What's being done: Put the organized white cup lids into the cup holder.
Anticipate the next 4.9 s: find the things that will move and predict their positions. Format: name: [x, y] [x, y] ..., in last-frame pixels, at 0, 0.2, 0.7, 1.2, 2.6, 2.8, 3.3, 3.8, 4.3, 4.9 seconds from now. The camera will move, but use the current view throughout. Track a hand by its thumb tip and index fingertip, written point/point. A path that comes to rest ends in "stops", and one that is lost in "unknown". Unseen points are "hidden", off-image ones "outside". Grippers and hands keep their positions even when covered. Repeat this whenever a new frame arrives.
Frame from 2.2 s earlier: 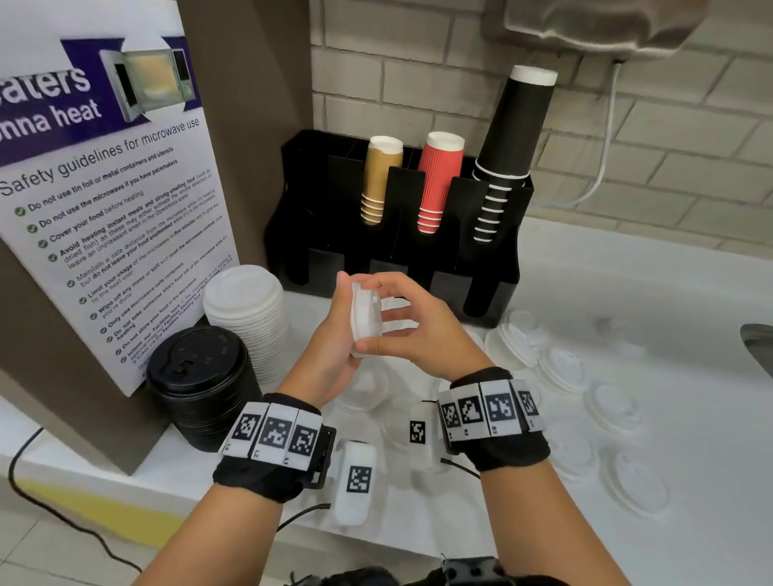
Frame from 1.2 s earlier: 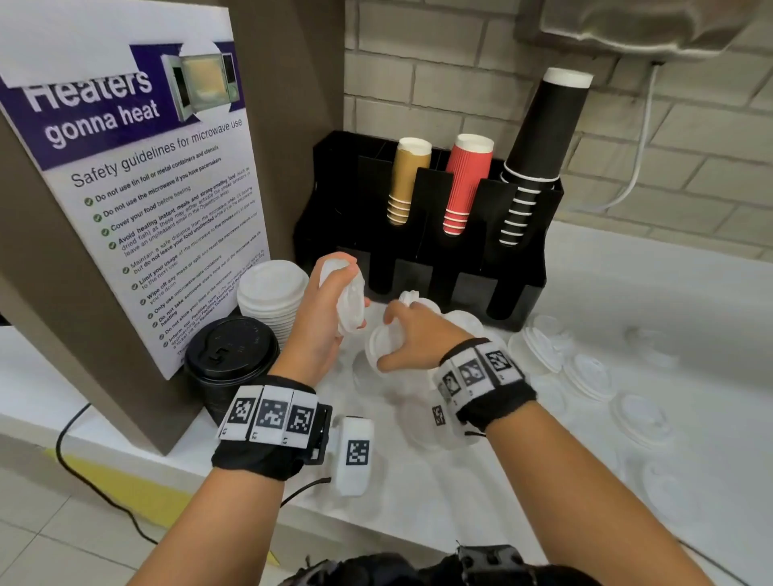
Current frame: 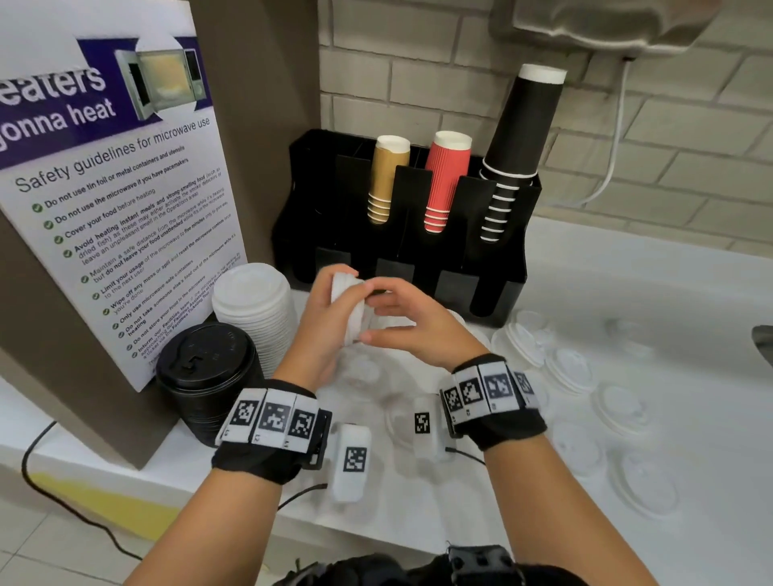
stack of white cup lids: [350, 308] [336, 296] [324, 303] [385, 321] [347, 313] [348, 314] [382, 319] [388, 324] [366, 318] [358, 317]
white cup lid: [360, 366] [352, 368] [368, 330] [399, 319] hidden hidden hidden hidden hidden hidden
white cup lid: [388, 303] [388, 303] hidden hidden [382, 324] [387, 321] [411, 312] [401, 322] hidden hidden
white cup lid: hidden hidden hidden hidden hidden hidden hidden hidden [403, 324] [386, 322]
left hand: [370, 283]/[363, 274] [358, 275]/[349, 262] [338, 272]/[330, 268] [382, 270]/[401, 282] [361, 285]/[347, 278] [360, 284]/[350, 278] [390, 280]/[396, 271] [382, 276]/[392, 275] [375, 287]/[369, 281] [367, 286]/[362, 281]
right hand: [362, 336]/[364, 288] [359, 386]/[346, 343] [366, 344]/[364, 308] [400, 342]/[396, 288] [389, 346]/[387, 315] [392, 338]/[387, 298] [402, 332]/[405, 277] [390, 348]/[393, 288] [406, 286]/[397, 275] [386, 335]/[376, 300]

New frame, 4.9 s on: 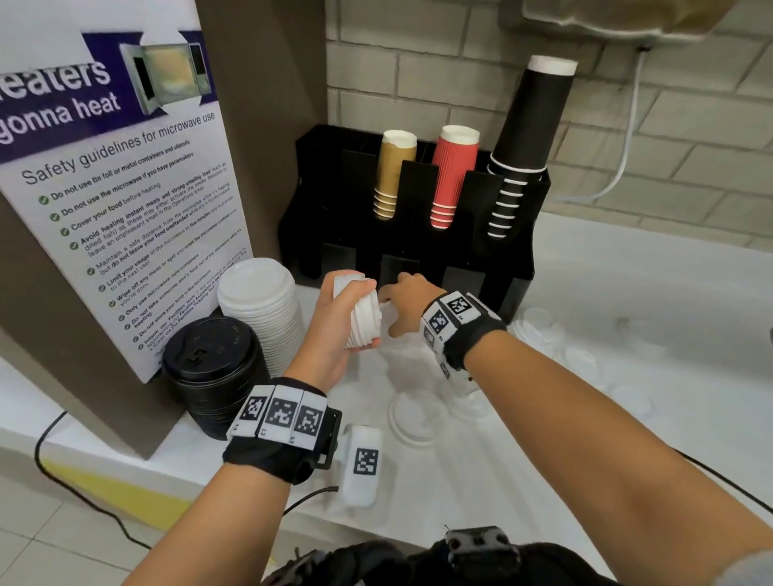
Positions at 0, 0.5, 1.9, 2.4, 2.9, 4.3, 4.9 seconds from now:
stack of white cup lids: [361, 312] [375, 316] [359, 309] [361, 310] [398, 330] [359, 310] [375, 312]
white cup lid: [417, 417] [417, 417] [417, 417] [403, 391] [420, 330] hidden hidden
white cup lid: hidden hidden [402, 326] [402, 326] hidden [397, 322] [406, 306]
left hand: [370, 281]/[365, 276] [382, 278]/[389, 277] [371, 281]/[358, 273] [378, 285]/[365, 274] [405, 296]/[412, 290] [376, 286]/[360, 271] [391, 289]/[379, 275]
right hand: [391, 331]/[381, 296] [399, 308]/[391, 273] [395, 403]/[394, 362] [407, 407]/[396, 363] [420, 340]/[414, 292] [402, 338]/[393, 296] [397, 316]/[413, 309]

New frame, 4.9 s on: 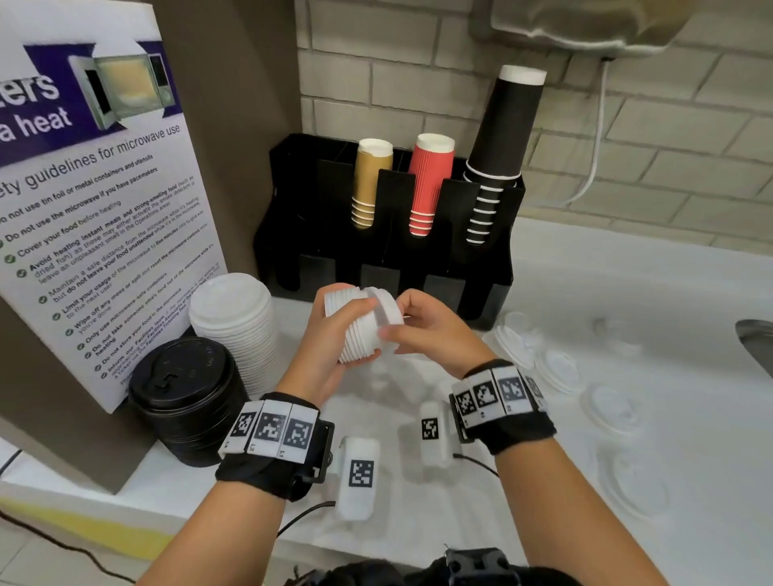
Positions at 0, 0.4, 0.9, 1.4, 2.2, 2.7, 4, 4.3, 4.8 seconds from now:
stack of white cup lids: [355, 325] [383, 336] [379, 335] [359, 325] [375, 329] [376, 330] [366, 322] [383, 327] [399, 327]
white cup lid: [386, 318] [408, 333] hidden hidden hidden hidden hidden hidden hidden
white cup lid: hidden hidden hidden [420, 332] [404, 315] [398, 325] hidden hidden hidden
left hand: [371, 301]/[358, 287] [400, 308]/[395, 298] [403, 309]/[387, 291] [373, 298]/[358, 284] [391, 300]/[388, 290] [400, 305]/[385, 290] [383, 301]/[365, 286] [399, 308]/[380, 289] [408, 301]/[396, 284]
right hand: [378, 329]/[394, 321] [408, 338]/[403, 296] [395, 342]/[393, 297] [416, 348]/[417, 309] [401, 336]/[395, 290] [392, 341]/[392, 295] [405, 306]/[396, 288] [410, 319]/[401, 294] [409, 318]/[418, 293]

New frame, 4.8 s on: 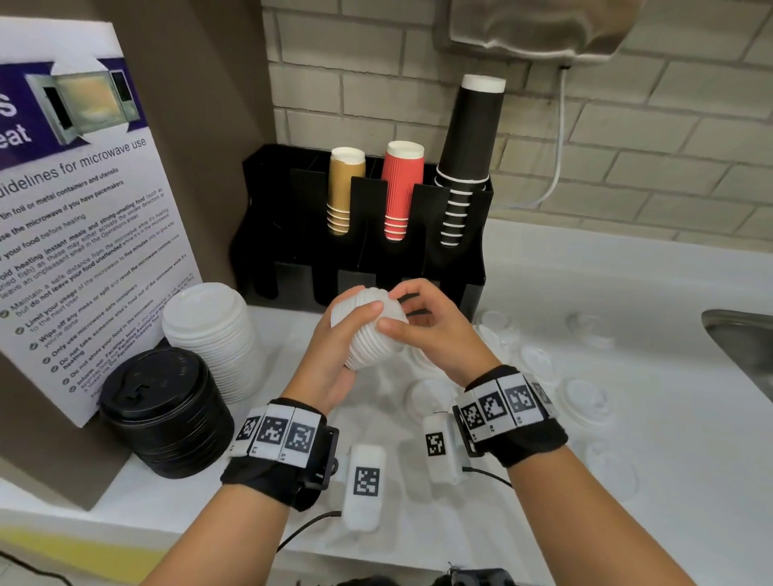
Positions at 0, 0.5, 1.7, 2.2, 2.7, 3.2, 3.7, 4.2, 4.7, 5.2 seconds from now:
stack of white cup lids: [371, 329] [372, 356] [374, 378] [370, 370] [378, 377] [377, 377] [380, 375] [377, 372] [395, 370] [405, 377]
white cup lid: [423, 360] hidden [393, 355] [371, 359] hidden hidden hidden hidden hidden hidden
white cup lid: [429, 399] [429, 399] [429, 399] [429, 399] [422, 396] [430, 394] [432, 390] [387, 359] [396, 363] hidden
left hand: [378, 303]/[369, 287] [361, 341]/[378, 334] [381, 390]/[363, 329] [373, 400]/[362, 340] [376, 397]/[377, 357] [374, 397]/[376, 354] [376, 396]/[378, 353] [380, 396]/[376, 347] [400, 402]/[401, 354] [408, 397]/[406, 354]
right hand: [379, 319]/[389, 295] [375, 336]/[365, 314] [393, 370]/[378, 336] [371, 383]/[355, 346] [428, 421]/[411, 370] [424, 361]/[418, 337] [438, 414]/[415, 364] [381, 379]/[376, 339] [390, 389]/[391, 344] [482, 401]/[474, 360]

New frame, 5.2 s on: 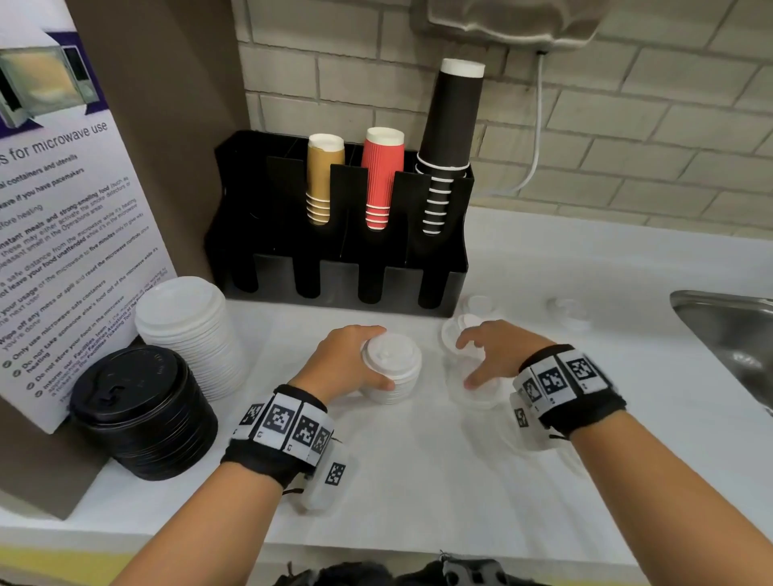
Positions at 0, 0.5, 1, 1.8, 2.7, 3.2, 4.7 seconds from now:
white cup lid: [472, 379] [463, 339] [393, 347] hidden hidden hidden hidden
white cup lid: hidden [476, 383] [473, 381] [467, 377] [385, 351] hidden hidden
white cup lid: hidden hidden hidden hidden hidden [522, 427] [408, 344]
left hand: [395, 386]/[392, 343] [395, 386]/[385, 331] [398, 385]/[379, 319] [394, 384]/[388, 341] [396, 385]/[389, 337] [404, 380]/[402, 344] [411, 380]/[400, 330]
right hand: [467, 386]/[458, 347] [462, 358]/[454, 321] [387, 369]/[377, 323] [472, 401]/[466, 357] [383, 375]/[378, 336] [504, 427]/[495, 378] [426, 364]/[421, 324]

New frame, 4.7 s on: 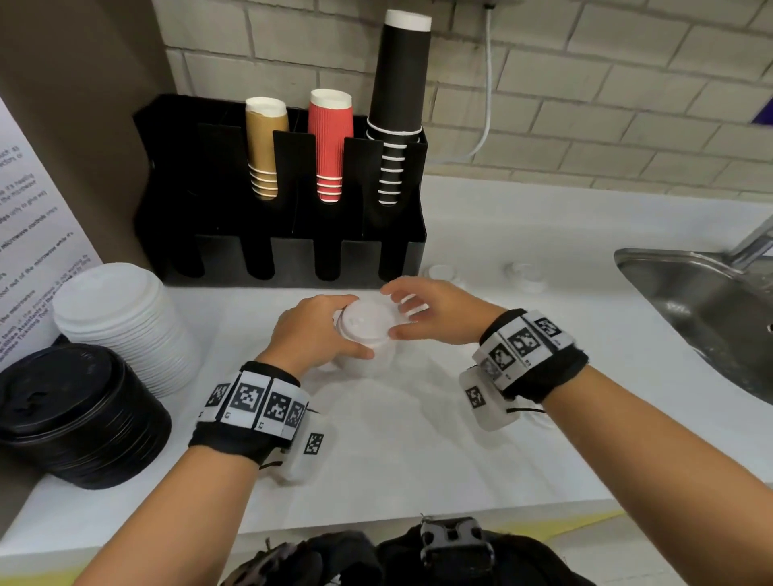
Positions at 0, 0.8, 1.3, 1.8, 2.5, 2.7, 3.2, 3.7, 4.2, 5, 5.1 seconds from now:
white cup lid: hidden [510, 366] [371, 317] [368, 318] hidden hidden hidden hidden hidden hidden hidden
white cup lid: hidden hidden hidden hidden [518, 331] [451, 298] [366, 314] [373, 313] hidden hidden hidden
white cup lid: [438, 300] [438, 300] [438, 300] [438, 300] [438, 300] hidden hidden hidden [432, 295] [379, 307] [376, 310]
left hand: [375, 355]/[361, 305] [373, 356]/[363, 311] [377, 358]/[355, 299] [380, 354]/[369, 300] [376, 353]/[367, 302] [376, 352]/[363, 301] [379, 351]/[355, 288] [378, 356]/[368, 295] [373, 354]/[363, 296] [377, 350]/[351, 272] [380, 350]/[344, 264]
right hand: [389, 336]/[382, 297] [513, 390]/[497, 348] [369, 337]/[361, 291] [367, 340]/[360, 299] [516, 346]/[512, 314] [448, 319]/[435, 281] [362, 335]/[353, 298] [381, 337]/[376, 315] [428, 314]/[428, 278] [385, 326]/[375, 285] [376, 329]/[364, 290]

